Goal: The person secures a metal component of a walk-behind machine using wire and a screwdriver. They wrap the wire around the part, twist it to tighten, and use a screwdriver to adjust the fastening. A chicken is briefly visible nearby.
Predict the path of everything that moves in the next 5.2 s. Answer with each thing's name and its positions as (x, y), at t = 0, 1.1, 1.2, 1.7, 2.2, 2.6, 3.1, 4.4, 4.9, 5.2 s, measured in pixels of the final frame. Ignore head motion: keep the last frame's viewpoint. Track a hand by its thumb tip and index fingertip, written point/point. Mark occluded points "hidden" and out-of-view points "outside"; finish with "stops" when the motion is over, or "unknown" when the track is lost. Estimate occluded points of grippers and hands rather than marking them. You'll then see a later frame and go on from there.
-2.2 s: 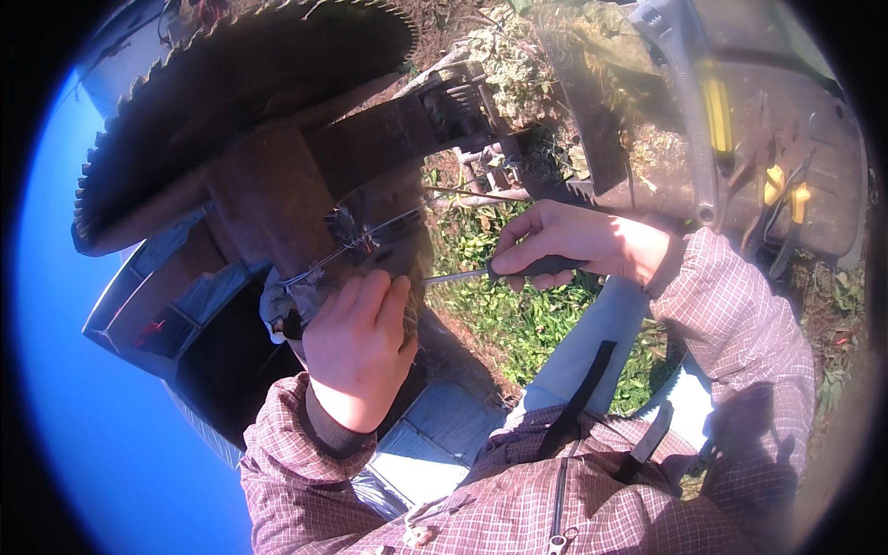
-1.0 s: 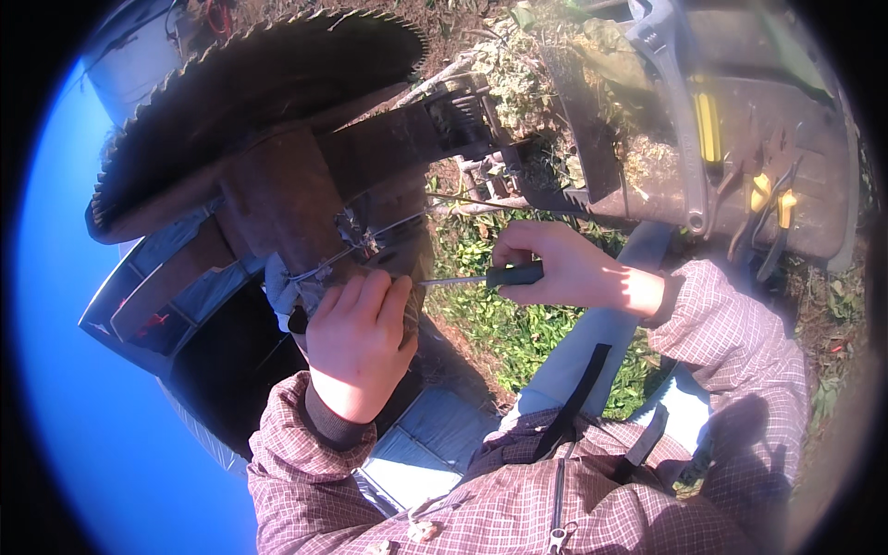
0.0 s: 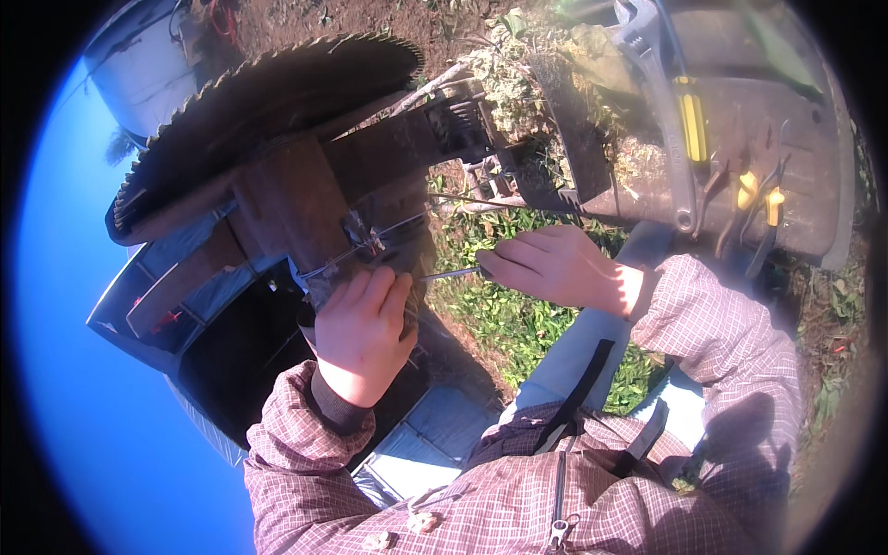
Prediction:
dark-handled screwdriver: (480, 271) (482, 269) (475, 270) (485, 284) (483, 283) (478, 285) (493, 289) (475, 289) (488, 286) (485, 271)
left hand: (403, 327)/(406, 280) (293, 359)/(263, 290) (275, 333)/(290, 267) (286, 300)/(340, 268) (295, 293)/(344, 263) (296, 302)/(341, 261) (296, 295)/(342, 257) (286, 279)/(340, 239) stops
right hand: (507, 275)/(489, 259) (499, 269)/(478, 254) (510, 266)/(469, 262) (518, 279)/(463, 287) (524, 283)/(467, 285) (504, 292)/(465, 284) (516, 301)/(486, 285) (499, 299)/(454, 284) (509, 301)/(471, 283) (519, 272)/(466, 270)

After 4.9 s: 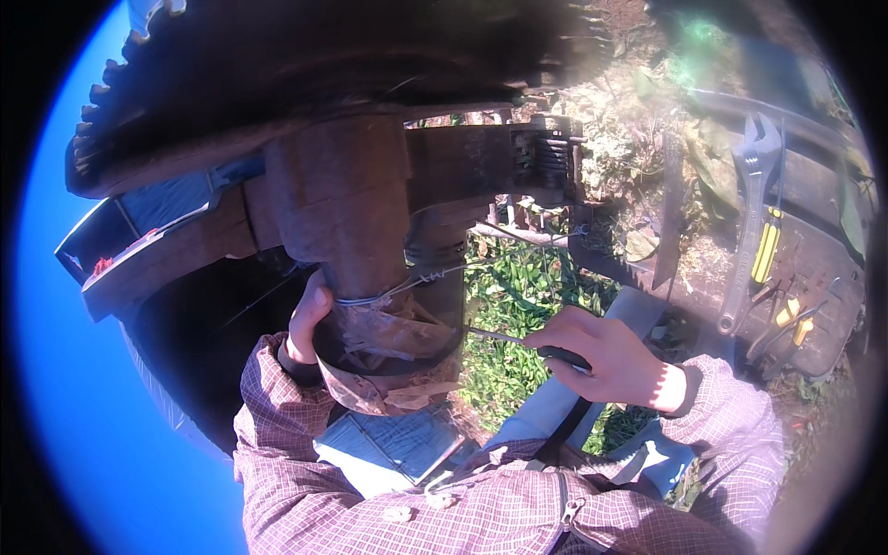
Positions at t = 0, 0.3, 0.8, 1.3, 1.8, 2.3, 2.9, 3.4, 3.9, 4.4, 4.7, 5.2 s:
dark-handled screwdriver: (537, 345) (536, 329) (534, 333) (535, 339) (539, 341) (534, 335) (535, 343) (544, 340) (491, 357) (475, 389) (576, 287) (544, 346)
right hand: (552, 362)/(523, 341) (566, 334)/(523, 328) (570, 344)/(518, 332) (556, 351)/(518, 334) (555, 355)/(540, 334) (566, 337)/(529, 334) (556, 359)/(521, 337) (555, 349)/(527, 332) (468, 405)/(472, 338) (453, 420)/(453, 354) (556, 337)/(565, 282) (563, 362)/(538, 341)

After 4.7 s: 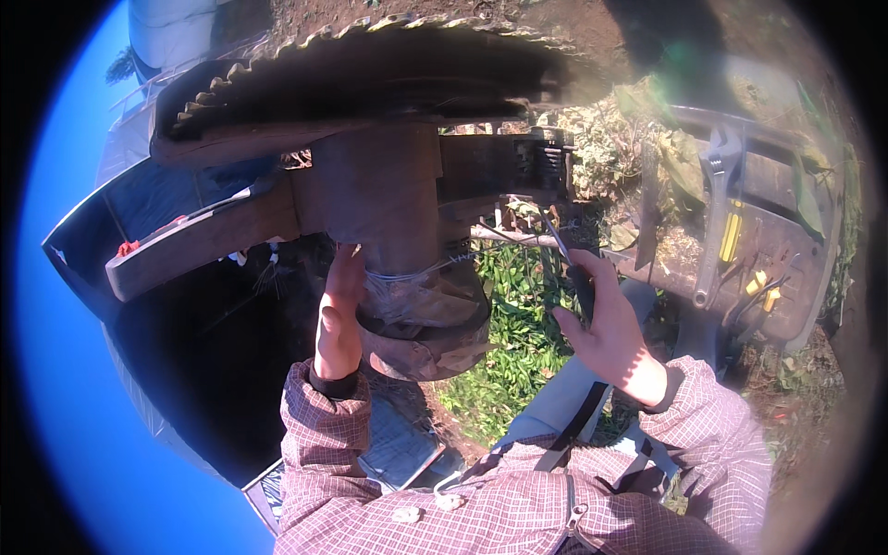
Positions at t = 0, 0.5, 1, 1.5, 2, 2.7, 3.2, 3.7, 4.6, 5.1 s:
dark-handled screwdriver: (572, 268) (545, 321) (537, 315) (539, 309) (544, 317) (669, 197) (703, 289) (740, 397) hidden hidden
left hand: (327, 313)/(345, 239) (366, 296)/(408, 248) (360, 295)/(401, 257) (364, 299)/(407, 252) (367, 288)/(407, 246) (369, 343)/(365, 321) (604, 395)/(609, 376) (689, 405)/(693, 386) (698, 485)/(712, 465) (662, 502)/(677, 493)
right hand: (556, 311)/(562, 263) (561, 337)/(540, 316) (562, 322)/(534, 311) (569, 317)/(526, 307) (558, 319)/(528, 312) (662, 205)/(673, 194) (680, 299)/(678, 286) (707, 418)/(711, 401) unknown

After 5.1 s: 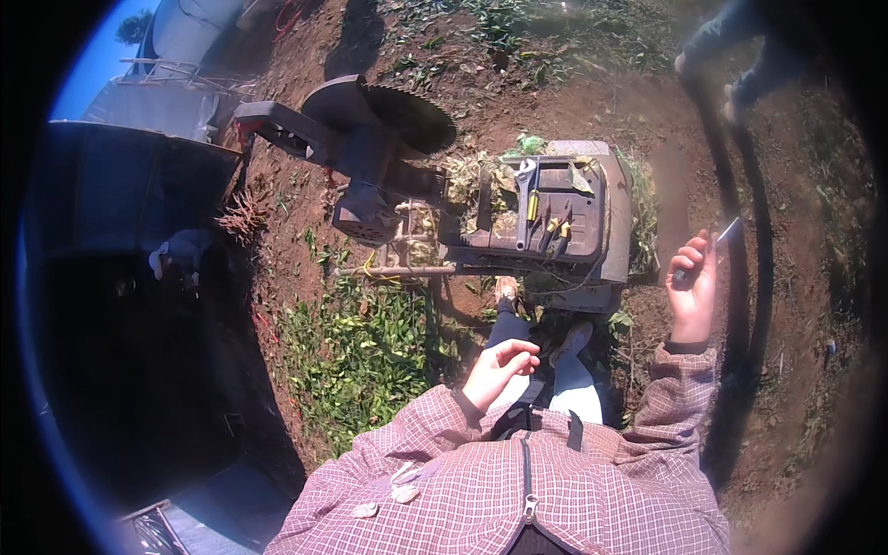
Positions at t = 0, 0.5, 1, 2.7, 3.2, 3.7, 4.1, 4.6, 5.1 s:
dark-handled screwdriver: (705, 251) (704, 262) (666, 254) (423, 245) stops
left hand: (527, 355)/(537, 351) (532, 356)/(541, 354) (527, 350)/(535, 344) (342, 189)/(350, 201) (349, 190)/(353, 205) (354, 190)/(359, 203) (349, 189)/(356, 201) (346, 192)/(353, 200) (350, 193)/(356, 208)
right hand: (715, 240)/(702, 230) (709, 252)/(701, 239) (653, 251)/(642, 250) (430, 256)/(424, 238) (437, 254)/(420, 239) (436, 262)/(414, 243) (430, 248)/(413, 246) (438, 255)/(425, 239) (440, 262)/(418, 243)

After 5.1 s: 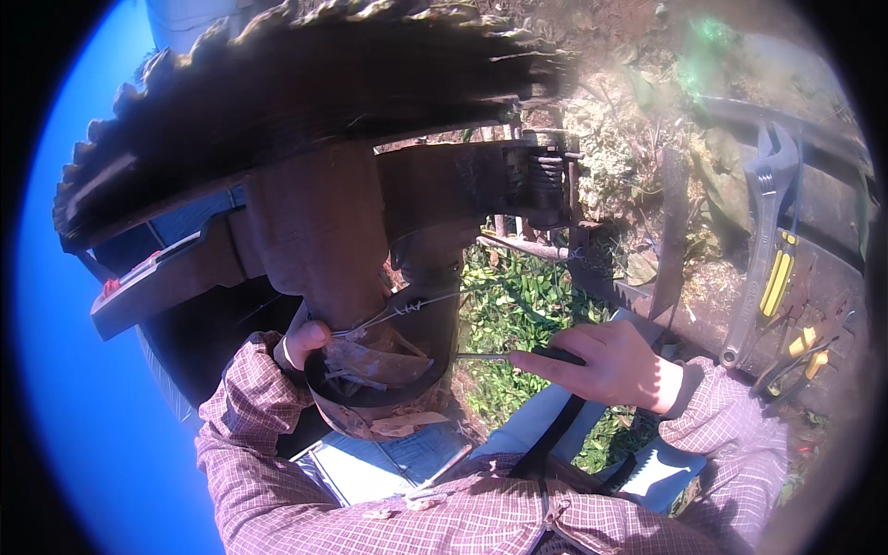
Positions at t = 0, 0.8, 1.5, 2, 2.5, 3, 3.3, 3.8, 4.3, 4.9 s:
left hand: (315, 333)/(380, 279) (318, 331)/(380, 278) (312, 326)/(378, 288) (310, 334)/(376, 281) (312, 330)/(381, 280) (323, 300)/(380, 261) (324, 292)/(377, 257) (302, 324)/(375, 275) (307, 348)/(363, 304) (308, 341)/(375, 293)
right hand: (566, 366)/(514, 359) (543, 365)/(520, 353) (563, 360)/(518, 356) (528, 380)/(510, 357) (537, 395)/(524, 360) (559, 377)/(527, 356) (570, 380)/(524, 360) (564, 372)/(515, 361) (559, 374)/(510, 362) (535, 382)/(509, 368)

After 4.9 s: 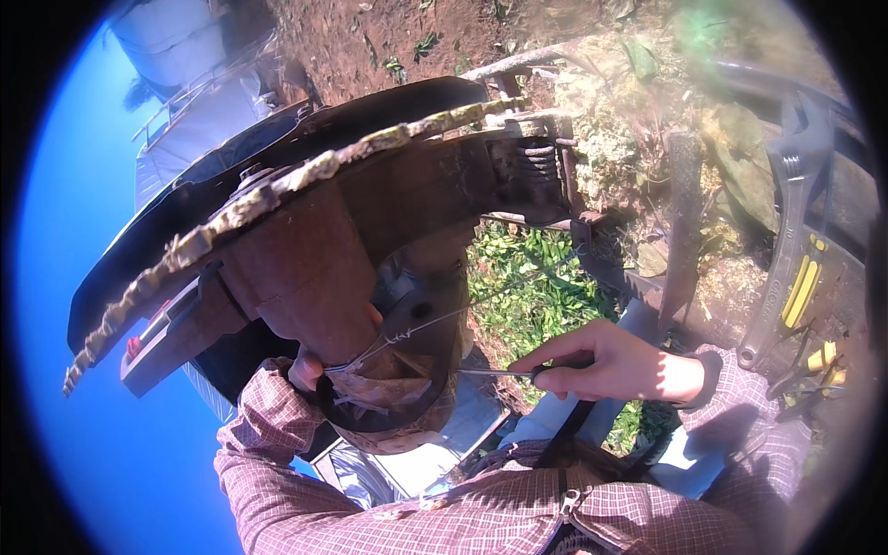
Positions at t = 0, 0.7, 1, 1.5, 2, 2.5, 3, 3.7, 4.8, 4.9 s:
dark-handled screwdriver: (533, 373) (531, 363) (530, 366) (529, 360) (530, 369) (538, 385) (504, 400) (529, 412) (625, 424) (630, 434)
left hand: (311, 371)/(376, 305) (291, 357)/(356, 283) (281, 359)/(338, 278) (280, 351)/(329, 288) (303, 341)/(337, 295) (293, 334)/(353, 283) (357, 361)/(380, 308) (437, 353)/(393, 297) (433, 366)/(393, 297) (432, 354)/(389, 297)
right hand: (540, 387)/(515, 371) (559, 370)/(531, 359) (556, 374)/(534, 360) (568, 363)/(523, 356) (543, 380)/(521, 355) (543, 408)/(536, 387) (478, 421)/(474, 369) (511, 418)/(510, 376) (589, 441)/(612, 417) (592, 446)/(629, 414)

